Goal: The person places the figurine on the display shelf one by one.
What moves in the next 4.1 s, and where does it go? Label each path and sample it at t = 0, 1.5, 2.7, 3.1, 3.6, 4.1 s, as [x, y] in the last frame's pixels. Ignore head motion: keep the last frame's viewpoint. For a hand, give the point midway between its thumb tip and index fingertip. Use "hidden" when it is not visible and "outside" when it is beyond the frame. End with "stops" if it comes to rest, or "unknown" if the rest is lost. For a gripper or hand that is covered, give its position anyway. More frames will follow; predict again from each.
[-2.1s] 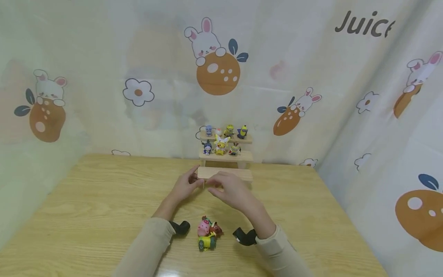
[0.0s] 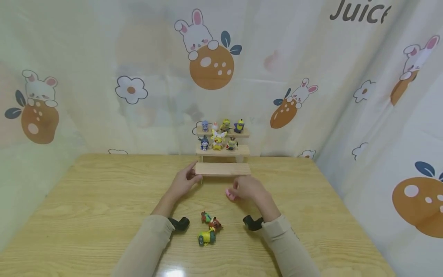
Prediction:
pink pig figurine: [230, 195] [232, 195] [236, 187] [242, 160] [244, 148] [243, 148]
right hand: [239, 190] [240, 194] [241, 186] [245, 159] [248, 145] [247, 146]

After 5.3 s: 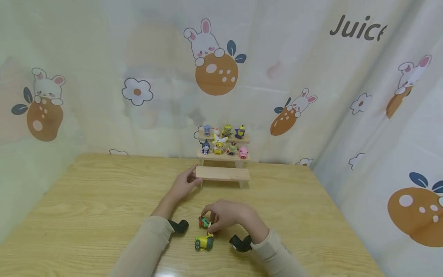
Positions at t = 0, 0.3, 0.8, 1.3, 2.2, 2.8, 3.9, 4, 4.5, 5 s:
red-haired figurine in green: [208, 222] [208, 222] [213, 210] [218, 199] [220, 199] [219, 198] [211, 163] [210, 162] [206, 161] [206, 162]
right hand: [212, 221] [212, 221] [220, 209] [224, 199] [224, 195] [225, 194] [218, 159] [217, 158] stops

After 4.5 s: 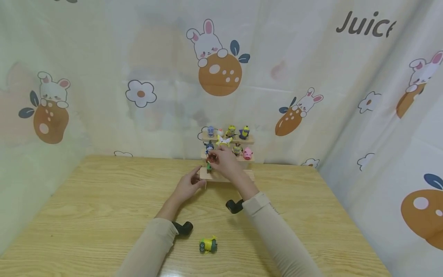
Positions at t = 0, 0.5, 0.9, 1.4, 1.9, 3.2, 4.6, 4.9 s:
yellow minion figurine: [208, 245] [208, 245] [208, 245] [205, 247] [210, 231] [222, 195] [228, 197] [226, 176]
right hand: [217, 158] [218, 158] [212, 191] [208, 248] [218, 230] [228, 194] [233, 192] [232, 173]

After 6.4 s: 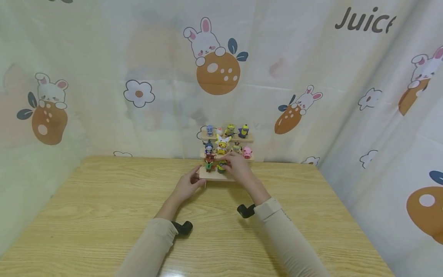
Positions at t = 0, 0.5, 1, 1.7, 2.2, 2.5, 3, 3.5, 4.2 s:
yellow minion figurine: [221, 167] [222, 168] [228, 216] [223, 236] [225, 203] [228, 194] [228, 194] [227, 196] [223, 173]
right hand: [228, 162] [231, 161] [227, 181] [224, 230] [229, 201] [231, 192] [231, 194] [232, 190] [228, 168]

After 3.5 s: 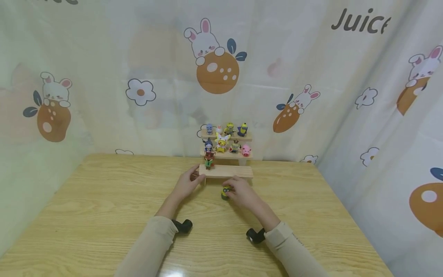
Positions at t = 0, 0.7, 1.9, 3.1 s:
yellow minion figurine: [226, 193] [222, 171] [220, 165] [221, 166]
right hand: [231, 188] [227, 166] [226, 160] [226, 162]

